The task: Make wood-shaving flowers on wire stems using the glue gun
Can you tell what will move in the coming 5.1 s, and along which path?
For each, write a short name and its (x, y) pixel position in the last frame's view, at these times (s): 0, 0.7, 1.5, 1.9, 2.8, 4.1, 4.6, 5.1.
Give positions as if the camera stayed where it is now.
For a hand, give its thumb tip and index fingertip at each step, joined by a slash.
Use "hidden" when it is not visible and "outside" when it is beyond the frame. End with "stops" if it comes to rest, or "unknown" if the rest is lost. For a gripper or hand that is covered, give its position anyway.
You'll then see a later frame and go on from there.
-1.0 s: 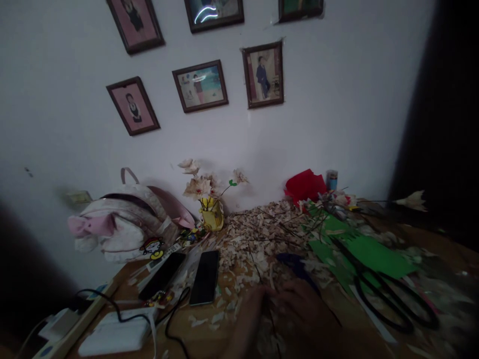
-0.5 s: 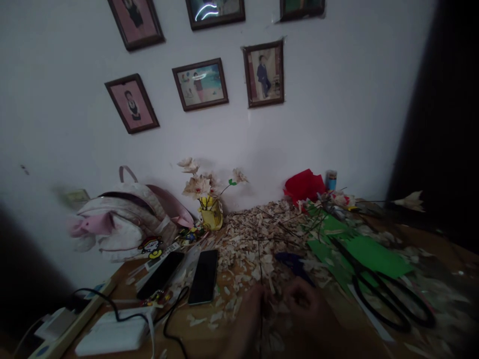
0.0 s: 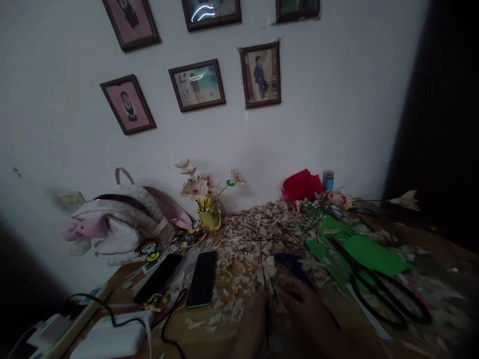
thin dark stem with wood-shaving flower: (266, 289) (271, 290) (275, 291) stops
left hand: (264, 293)/(270, 309) (272, 306)/(282, 307) (277, 308)/(288, 308) (277, 307)/(287, 315) stops
right hand: (279, 291)/(278, 291) (281, 297)/(275, 294) (282, 295)/(277, 292) (282, 295)/(277, 292) (280, 290)/(280, 304) (282, 294)/(277, 300) stops

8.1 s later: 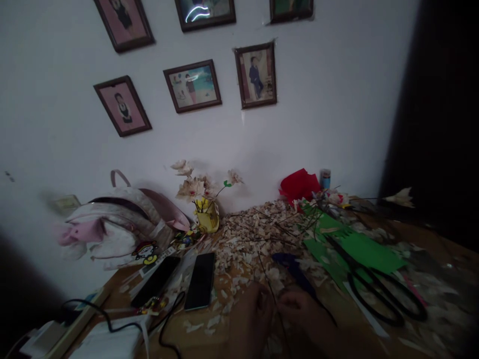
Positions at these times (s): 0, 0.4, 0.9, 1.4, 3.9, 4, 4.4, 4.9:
thin dark stem with wood-shaving flower: (273, 294) (272, 295) (275, 294) (277, 292) hidden (269, 304) stops
left hand: (265, 298)/(269, 300) (265, 300)/(269, 304) (262, 296)/(266, 297) (271, 295)/(273, 305) (255, 279)/(247, 275) (253, 278)/(244, 275) (256, 281)/(246, 279) (260, 286)/(248, 286)
right hand: (276, 304)/(274, 311) (276, 304)/(275, 312) (278, 300)/(278, 308) (278, 294)/(280, 304) unknown

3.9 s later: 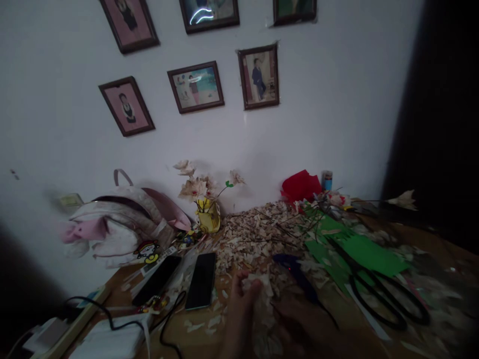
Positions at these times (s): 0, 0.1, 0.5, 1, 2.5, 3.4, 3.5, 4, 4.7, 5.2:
thin dark stem with wood-shaving flower: hidden (270, 304) (270, 299) (270, 300) (273, 296) stops
left hand: (257, 279)/(249, 275) (255, 278)/(245, 275) (258, 281)/(248, 279) (262, 286)/(250, 286) (263, 287)/(255, 286) (259, 296)/(256, 300) (262, 299)/(258, 302) (265, 305)/(263, 305) (259, 294)/(256, 299) (263, 299)/(260, 303)

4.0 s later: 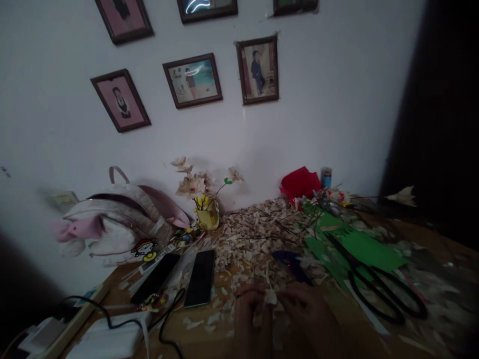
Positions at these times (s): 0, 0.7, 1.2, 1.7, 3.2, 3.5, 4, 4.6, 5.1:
left hand: (264, 303)/(263, 302) (259, 291)/(256, 296) (263, 297)/(259, 300) (263, 298)/(261, 305) (262, 286)/(254, 295) (261, 288)/(255, 295) (263, 289)/(256, 295) (262, 285)/(259, 289) (273, 298)/(256, 283)
right hand: (279, 296)/(278, 302) (279, 296)/(275, 297) (280, 295)/(277, 299) (281, 294)/(275, 301) (282, 297)/(276, 292) (283, 294)/(276, 291) (278, 298)/(277, 300) (283, 293)/(275, 292) (281, 301)/(273, 291)

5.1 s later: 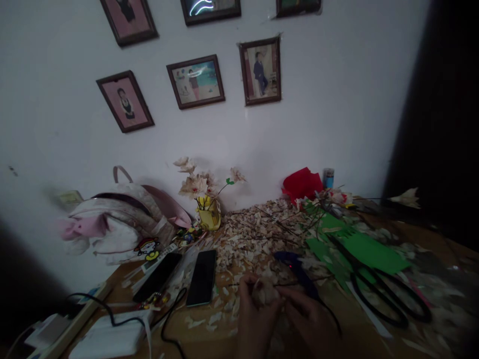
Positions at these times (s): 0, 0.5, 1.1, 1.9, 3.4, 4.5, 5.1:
left hand: (274, 298)/(258, 283) (270, 292)/(255, 281) (272, 297)/(259, 282) (272, 297)/(259, 283) (256, 279)/(246, 280) (268, 287)/(270, 282) (269, 287)/(272, 289)
right hand: (283, 301)/(274, 291) (282, 299)/(273, 293) (281, 301)/(276, 303) (280, 300)/(281, 309) (284, 297)/(278, 295) (284, 290)/(272, 307) (281, 298)/(272, 291)

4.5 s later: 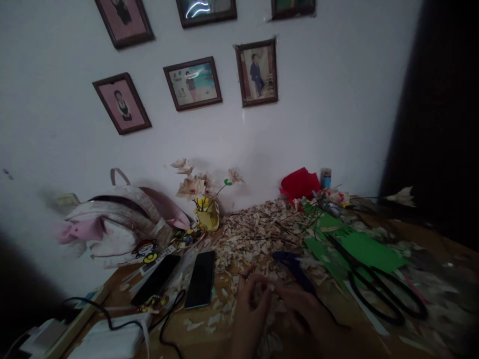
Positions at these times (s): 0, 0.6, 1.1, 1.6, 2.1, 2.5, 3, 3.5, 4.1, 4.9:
left hand: (267, 288)/(269, 283) (267, 288)/(270, 290) (270, 292)/(272, 292) (269, 291)/(272, 293) (260, 282)/(259, 279) (258, 281)/(263, 284) (262, 284)/(269, 287) (270, 294)/(278, 300) (260, 287)/(266, 280) (264, 291)/(272, 293)
right hand: (282, 290)/(271, 307) (279, 299)/(270, 292) (279, 292)/(270, 297) (279, 302)/(266, 290) (283, 298)/(291, 313) (280, 294)/(282, 309) (281, 294)/(285, 311) (280, 296)/(276, 295) (282, 296)/(286, 301) unknown

